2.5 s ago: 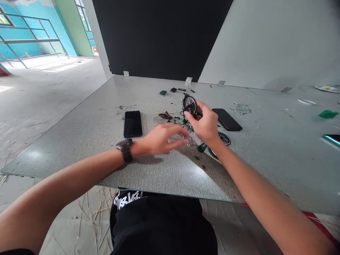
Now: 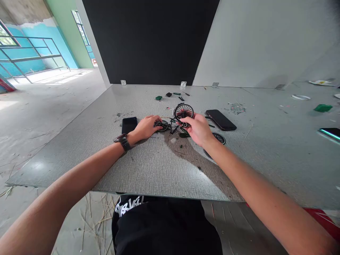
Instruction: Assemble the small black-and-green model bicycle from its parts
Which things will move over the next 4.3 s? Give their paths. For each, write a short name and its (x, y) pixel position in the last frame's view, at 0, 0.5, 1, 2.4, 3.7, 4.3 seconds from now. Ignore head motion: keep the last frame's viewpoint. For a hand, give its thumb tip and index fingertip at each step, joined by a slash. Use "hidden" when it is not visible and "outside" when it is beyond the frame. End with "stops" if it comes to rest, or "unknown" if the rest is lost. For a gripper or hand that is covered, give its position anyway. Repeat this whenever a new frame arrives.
black model bicycle frame with spoked wheel: (181, 116) (176, 119) (169, 123) (173, 120) (170, 121) (170, 124)
left hand: (163, 127)/(162, 123) (166, 120)/(165, 113) (169, 123)/(164, 119) (164, 118)/(168, 113) (165, 120)/(165, 119) (166, 124)/(165, 123)
right hand: (180, 119)/(181, 114) (176, 122)/(174, 116) (169, 125)/(167, 118) (172, 121)/(170, 115) (169, 123)/(168, 118) (169, 125)/(167, 120)

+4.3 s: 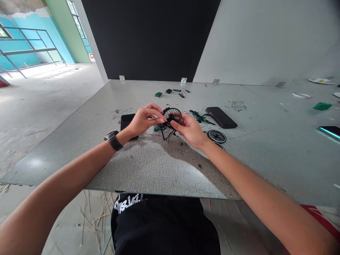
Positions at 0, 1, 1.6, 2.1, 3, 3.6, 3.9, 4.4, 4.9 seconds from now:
black model bicycle frame with spoked wheel: (171, 121) (174, 116) (171, 117) (170, 118) (169, 119) (170, 119) (169, 120) (167, 122) (160, 120)
left hand: (166, 121)/(165, 120) (163, 113)/(162, 113) (167, 119)/(166, 118) (168, 121)/(161, 103) (169, 120)/(165, 113) (169, 124)/(167, 115) (169, 122)/(166, 116) (167, 123)/(167, 115) (159, 118)/(160, 111)
right hand: (170, 121)/(167, 116) (173, 116)/(174, 110) (170, 118)/(171, 112) (170, 119)/(169, 112) (169, 119)/(168, 114) (169, 119)/(170, 114) (169, 120)/(168, 115) (168, 122)/(167, 119) (171, 132)/(171, 132)

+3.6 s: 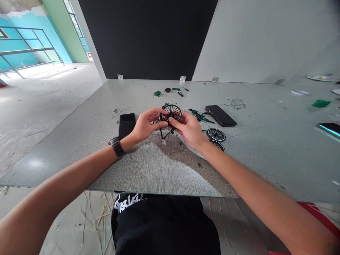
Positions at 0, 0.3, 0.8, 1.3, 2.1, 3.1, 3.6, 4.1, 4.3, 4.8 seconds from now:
black model bicycle frame with spoked wheel: (169, 118) (168, 120) (166, 121) (159, 119) (159, 121) (165, 127) (166, 126) stops
left hand: (168, 123)/(167, 115) (169, 122)/(165, 115) (166, 122)/(166, 114) (158, 117)/(159, 111) (158, 118)/(159, 112) (167, 125)/(167, 121) stops
right hand: (168, 118)/(169, 114) (168, 119)/(167, 114) (167, 122)/(166, 119) (171, 131)/(170, 131) (170, 122)/(165, 124) (171, 117)/(169, 112) (173, 114)/(172, 116) (174, 113)/(177, 119) (173, 113)/(179, 120) (174, 113)/(181, 122)

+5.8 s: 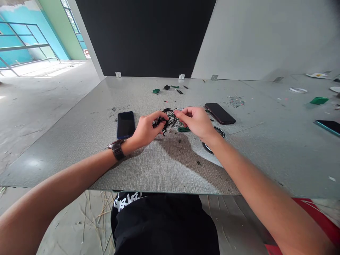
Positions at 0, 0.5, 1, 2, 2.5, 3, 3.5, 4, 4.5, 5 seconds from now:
black model bicycle frame with spoked wheel: (166, 120) (167, 121) (167, 120) (167, 126) (166, 127) (164, 126) (163, 125) (163, 125) (160, 122) (160, 123)
left hand: (164, 123)/(167, 120) (165, 123)/(166, 125) (165, 124)/(169, 125) (169, 125)/(167, 119) (166, 123)/(165, 119) (163, 119)/(162, 118) (164, 119)/(161, 120) (163, 118)/(158, 113) (161, 115)/(160, 117) (160, 116)/(159, 117)
right hand: (172, 111)/(180, 120) (174, 111)/(180, 120) (173, 110)/(180, 120) (172, 111)/(182, 119) (173, 114)/(177, 118) (173, 118)/(175, 113) (169, 120)/(171, 117) (173, 115)/(174, 113) (176, 126)/(177, 127) (195, 141)/(198, 139)

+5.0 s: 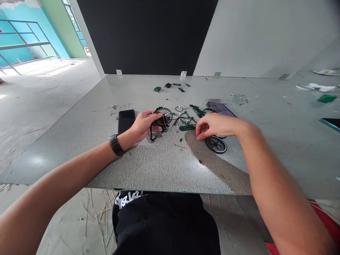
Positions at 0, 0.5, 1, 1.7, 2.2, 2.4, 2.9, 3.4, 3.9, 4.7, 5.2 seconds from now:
left hand: (162, 114)/(161, 115) (163, 115)/(161, 116) (164, 115)/(161, 115) (167, 115)/(161, 113) (171, 115)/(162, 115) (170, 115)/(162, 115) (170, 115)/(162, 114) (169, 115)/(162, 116) (169, 113)/(161, 113) (167, 117)/(161, 117) (168, 118)/(162, 118)
right hand: (198, 139)/(200, 137) (188, 135)/(189, 135) (186, 133)/(188, 133) (171, 118)/(173, 121) (170, 117)/(172, 119) (169, 117)/(171, 119) (169, 117)/(172, 119) (170, 117)/(172, 119) (171, 116)/(170, 118) (168, 118)/(168, 121) (167, 118)/(168, 120)

